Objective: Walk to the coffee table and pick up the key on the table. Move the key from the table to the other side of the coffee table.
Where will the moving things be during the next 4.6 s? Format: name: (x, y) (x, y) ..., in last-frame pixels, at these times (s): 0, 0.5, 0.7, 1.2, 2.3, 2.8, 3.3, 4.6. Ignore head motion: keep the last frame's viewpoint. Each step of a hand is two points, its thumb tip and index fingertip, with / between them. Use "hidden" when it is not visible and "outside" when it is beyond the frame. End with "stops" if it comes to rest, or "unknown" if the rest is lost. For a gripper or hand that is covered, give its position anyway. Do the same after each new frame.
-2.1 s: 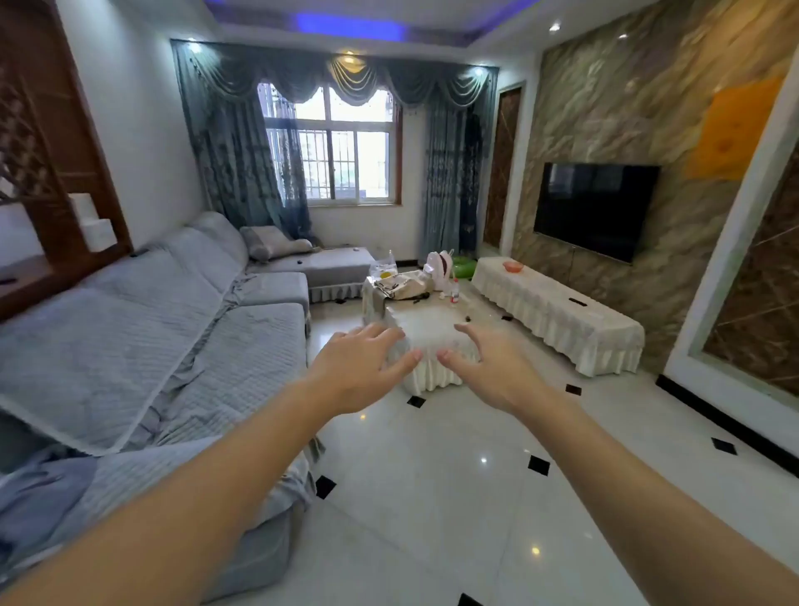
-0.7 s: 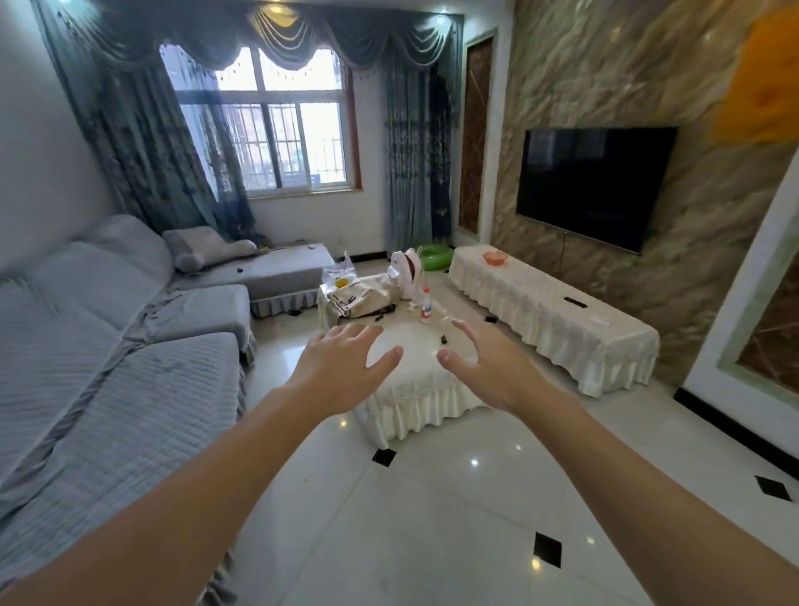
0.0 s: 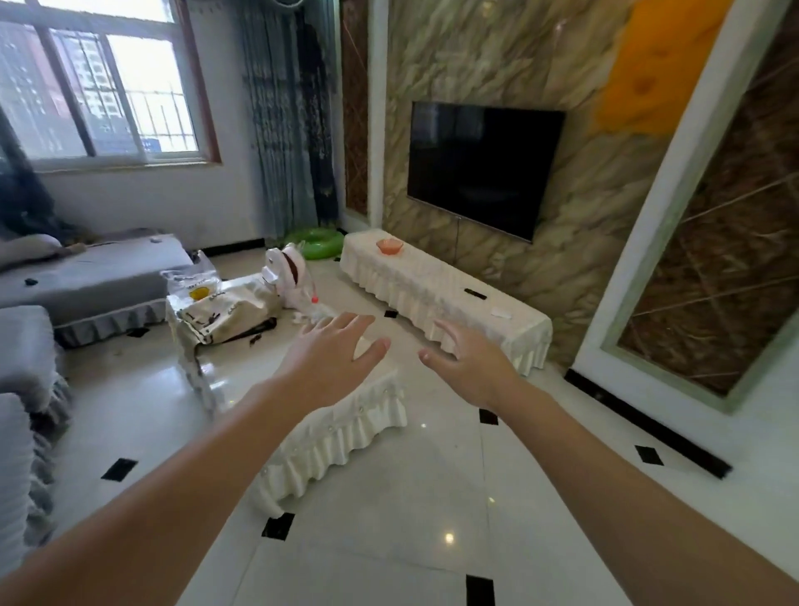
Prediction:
black-headed keys on a ring: (342, 362) (342, 362) (342, 362) (342, 362) (342, 362) (341, 360) (342, 361) (347, 175)
left hand: (387, 338)/(373, 315) (408, 265)/(394, 257) (392, 265)/(379, 261) (354, 247)/(343, 249) (343, 309)/(334, 312) (346, 350)/(338, 352) (344, 352)/(342, 356) (347, 163)/(347, 162)
right hand: (421, 345)/(435, 314) (437, 269)/(445, 256) (417, 256)/(421, 247) (374, 240)/(379, 234) (346, 293)/(345, 295) (353, 329)/(354, 330) (356, 329)/(356, 331) (368, 172)/(368, 168)

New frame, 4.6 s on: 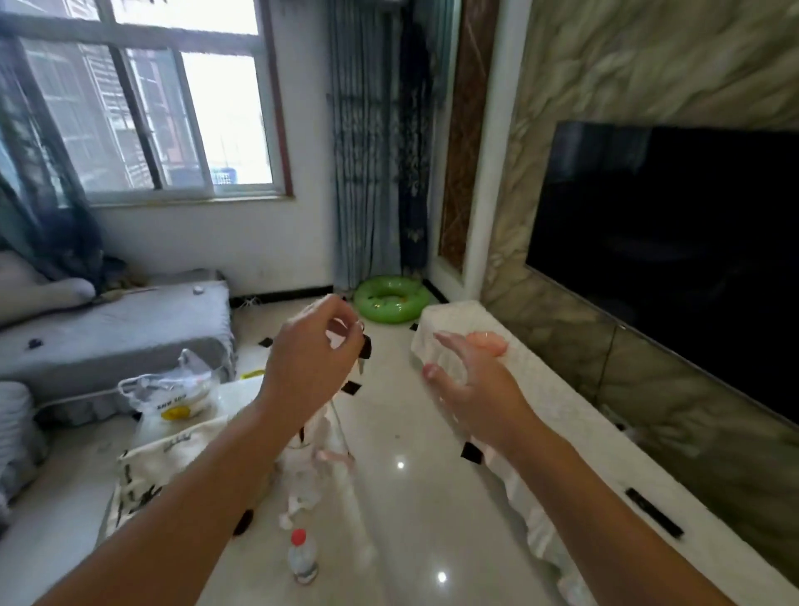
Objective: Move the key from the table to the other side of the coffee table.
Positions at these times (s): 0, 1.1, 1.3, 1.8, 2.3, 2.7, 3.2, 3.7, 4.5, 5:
black-headed keys on a ring: (363, 349) (549, 312) (509, 308) (417, 288) (321, 318) (247, 398) (220, 479) (198, 546) (225, 592) (225, 594)
left hand: (357, 326)/(356, 326) (566, 283)/(575, 283) (521, 283)/(526, 283) (424, 263)/(425, 264) (328, 294)/(328, 296) (256, 367)/(256, 369) (203, 458)/(208, 456) (199, 524)/(202, 523) (223, 580)/(224, 579) (221, 580)/(223, 580)
right hand: (425, 360)/(435, 328) (622, 283)/(611, 264) (570, 280)/(562, 264) (460, 262)/(455, 248) (359, 274)/(343, 264) (290, 333)/(264, 323) (228, 412)/(203, 411) (203, 488)/(190, 491) (205, 550)/(203, 548) (204, 548)/(207, 548)

